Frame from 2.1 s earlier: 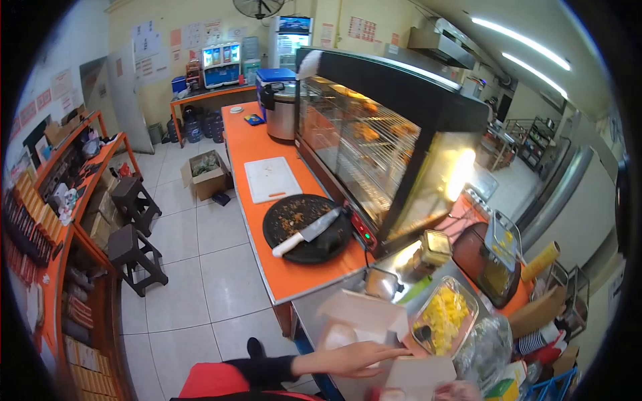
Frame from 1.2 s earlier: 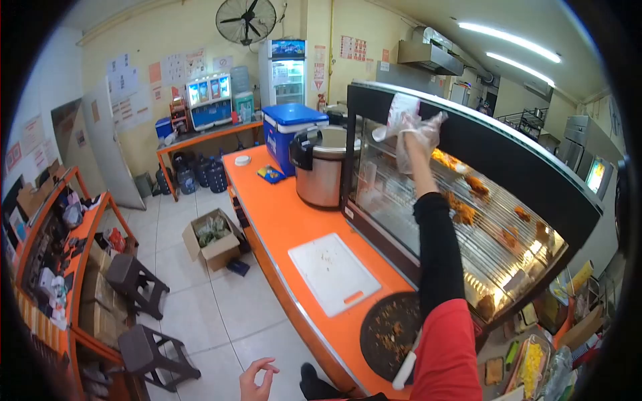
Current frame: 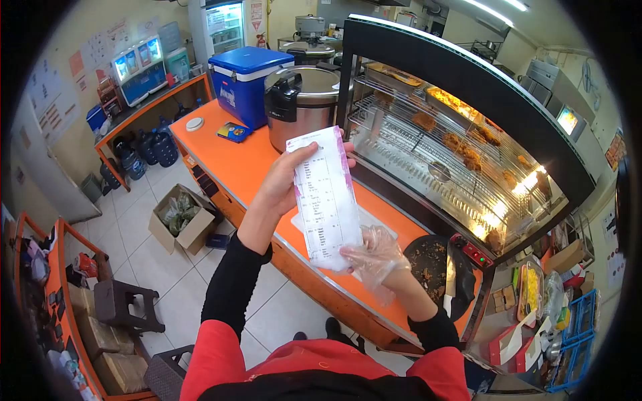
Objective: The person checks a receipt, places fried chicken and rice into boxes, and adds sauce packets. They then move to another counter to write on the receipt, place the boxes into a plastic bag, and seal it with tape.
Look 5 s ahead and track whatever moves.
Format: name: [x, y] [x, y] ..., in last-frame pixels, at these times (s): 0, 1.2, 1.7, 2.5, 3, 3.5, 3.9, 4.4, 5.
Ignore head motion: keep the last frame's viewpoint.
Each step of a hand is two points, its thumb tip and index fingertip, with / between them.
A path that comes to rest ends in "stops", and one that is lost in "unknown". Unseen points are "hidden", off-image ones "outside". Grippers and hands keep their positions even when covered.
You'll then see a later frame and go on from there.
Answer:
long white receipt with pink edges: [326, 198] [427, 271] [517, 364] [520, 323] [520, 296] [544, 291] [542, 291] [542, 291] [537, 296]
red and white takeaway box: [533, 349] [533, 349] [533, 349] [529, 343] [524, 334] stops
left hand: [319, 145]/[340, 138] [450, 234]/[474, 228] [540, 360]/[546, 359] [525, 334]/[534, 318] [531, 307]/[535, 296] [564, 285]/[562, 282] [562, 283]/[562, 273] stops
right hand: [341, 251]/[342, 240] [408, 339]/[405, 330] outside/[481, 400] [518, 361]/[518, 358] [557, 337]/[559, 334] [549, 308]/[551, 304] [549, 303]/[552, 299] [560, 309]/[561, 305] [542, 332]/[541, 326]

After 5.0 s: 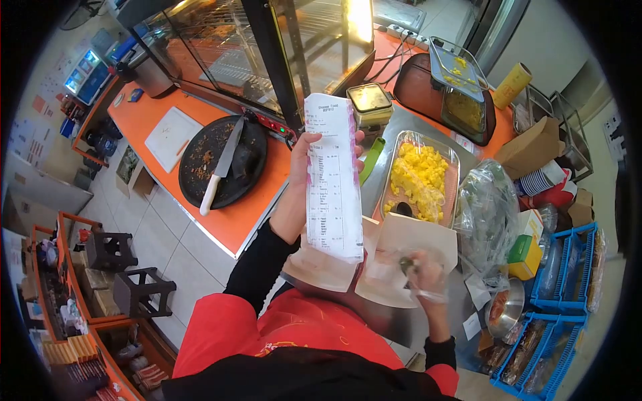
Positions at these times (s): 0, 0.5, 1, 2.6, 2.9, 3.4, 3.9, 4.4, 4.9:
long white receipt with pink edges: [333, 178] [296, 177] [201, 151] [137, 134] [120, 204] [79, 286] [66, 253] [66, 239] [58, 255]
red and white takeaway box: [323, 266] [323, 266] [323, 245] [307, 236] stops
green leaf: [406, 265] [389, 266] [362, 260] hidden hidden hidden hidden hidden hidden
left hand: [319, 134]/[357, 126] [277, 137]/[330, 140] [187, 128]/[224, 116] [131, 131]/[149, 121] [109, 204]/[114, 192] [65, 289]/[65, 283] [56, 252]/[55, 249] [57, 281]/[58, 282] [68, 305]/[70, 307]
right hand: [414, 271]/[413, 257] [398, 267]/[398, 263] [302, 246]/[300, 231] [198, 175]/[204, 164] [136, 234]/[140, 233] [94, 275]/[98, 276] [73, 252]/[74, 253] [65, 241]/[66, 242] [57, 254]/[57, 254]

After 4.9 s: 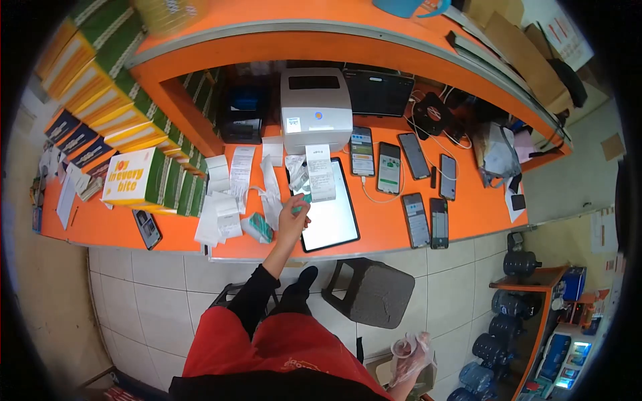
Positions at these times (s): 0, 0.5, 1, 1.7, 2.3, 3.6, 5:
long white receipt with pink edges: [406, 353] [414, 323] [414, 372] outside hidden hidden hidden
left hand: [308, 205]/[305, 198] [312, 191]/[312, 192] [408, 348]/[425, 334] outside unknown
right hand: [422, 336]/[419, 338] [424, 305]/[425, 306] [404, 370]/[404, 365] outside outside unknown

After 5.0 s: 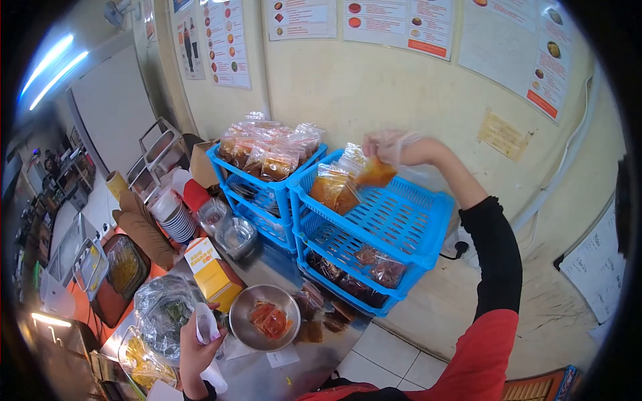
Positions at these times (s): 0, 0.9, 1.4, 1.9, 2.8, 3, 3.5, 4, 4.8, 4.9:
long white receipt with pink edges: [207, 329] [283, 207] [254, 250] hidden outside outside hidden hidden hidden hidden
orange sauce packet: [375, 170] [331, 187] [287, 225] outside outside outside stops
orange sauce packet: [334, 188] [342, 163] [313, 211] outside outside outside hidden hidden hidden hidden
left hand: [224, 333]/[215, 309] [314, 184]/[302, 170] [272, 211]/[272, 209] unknown
right hand: [366, 161]/[366, 154] [342, 154]/[345, 146] [311, 221]/[305, 208] outside outside outside unknown

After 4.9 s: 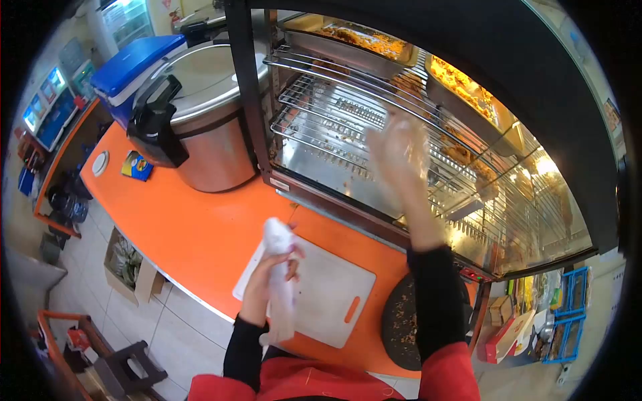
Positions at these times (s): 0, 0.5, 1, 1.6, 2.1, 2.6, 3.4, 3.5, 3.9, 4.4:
long white receipt with pink edges: [280, 279] [247, 296] [378, 316] [430, 334] [432, 369] [317, 366] [172, 293] [171, 289] [242, 225] [453, 216]
fried chicken piece: [393, 123] [342, 191] [513, 357] [518, 337] stops
fried chicken piece: hidden hidden hidden hidden hidden hidden hidden hidden [425, 249] [445, 381]
sliding glass door of food warmer: [487, 185] [487, 185] [487, 185] [487, 185] [487, 185] [487, 185] [487, 185] [487, 185] [487, 185] [480, 205]
left hand: [288, 256]/[293, 230] [240, 274]/[257, 245] [383, 316]/[385, 286] [443, 330]/[434, 301] [448, 352]/[439, 321] [292, 359]/[327, 319] [155, 279]/[176, 257] [155, 276]/[176, 255] [256, 243]/[276, 209] [457, 217]/[478, 212]
right hand: [380, 140]/[386, 129] [367, 190]/[377, 169] [534, 360]/[533, 352] [521, 340]/[521, 335] [515, 344]/[517, 340] [476, 320]/[479, 305] [413, 98]/[425, 90] [404, 108]/[418, 98] [442, 241]/[429, 222] outside/[490, 394]

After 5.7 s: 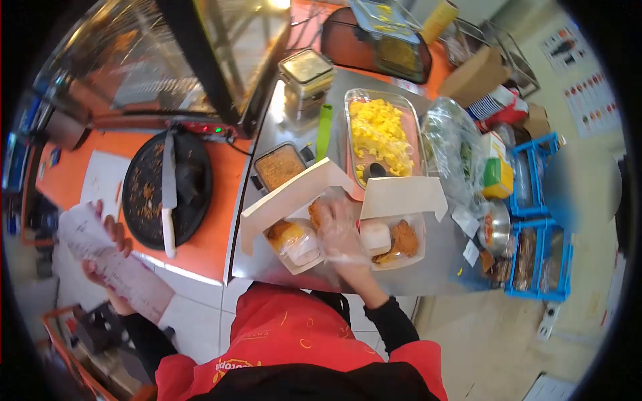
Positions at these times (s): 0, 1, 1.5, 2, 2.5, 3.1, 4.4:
long white receipt with pink edges: [112, 263] [311, 327] [127, 249] [290, 291] [291, 339] outside outside
red and white takeaway box: [299, 223] [299, 223] [299, 223] [304, 226] [283, 308] outside outside
red and white takeaway box: [396, 226] [396, 226] [396, 226] [382, 216] [374, 238] outside outside
fried chicken piece: [321, 213] [305, 213] [297, 214] stops
left hand: [93, 266]/[102, 204] [319, 306]/[300, 301] [167, 241]/[147, 238] [277, 257]/[270, 249] [277, 339]/[265, 331] outside outside
right hand: [329, 230]/[326, 210] [317, 256]/[316, 227] [412, 274]/[411, 265] [417, 245]/[416, 240] [415, 252]/[407, 236] outside outside

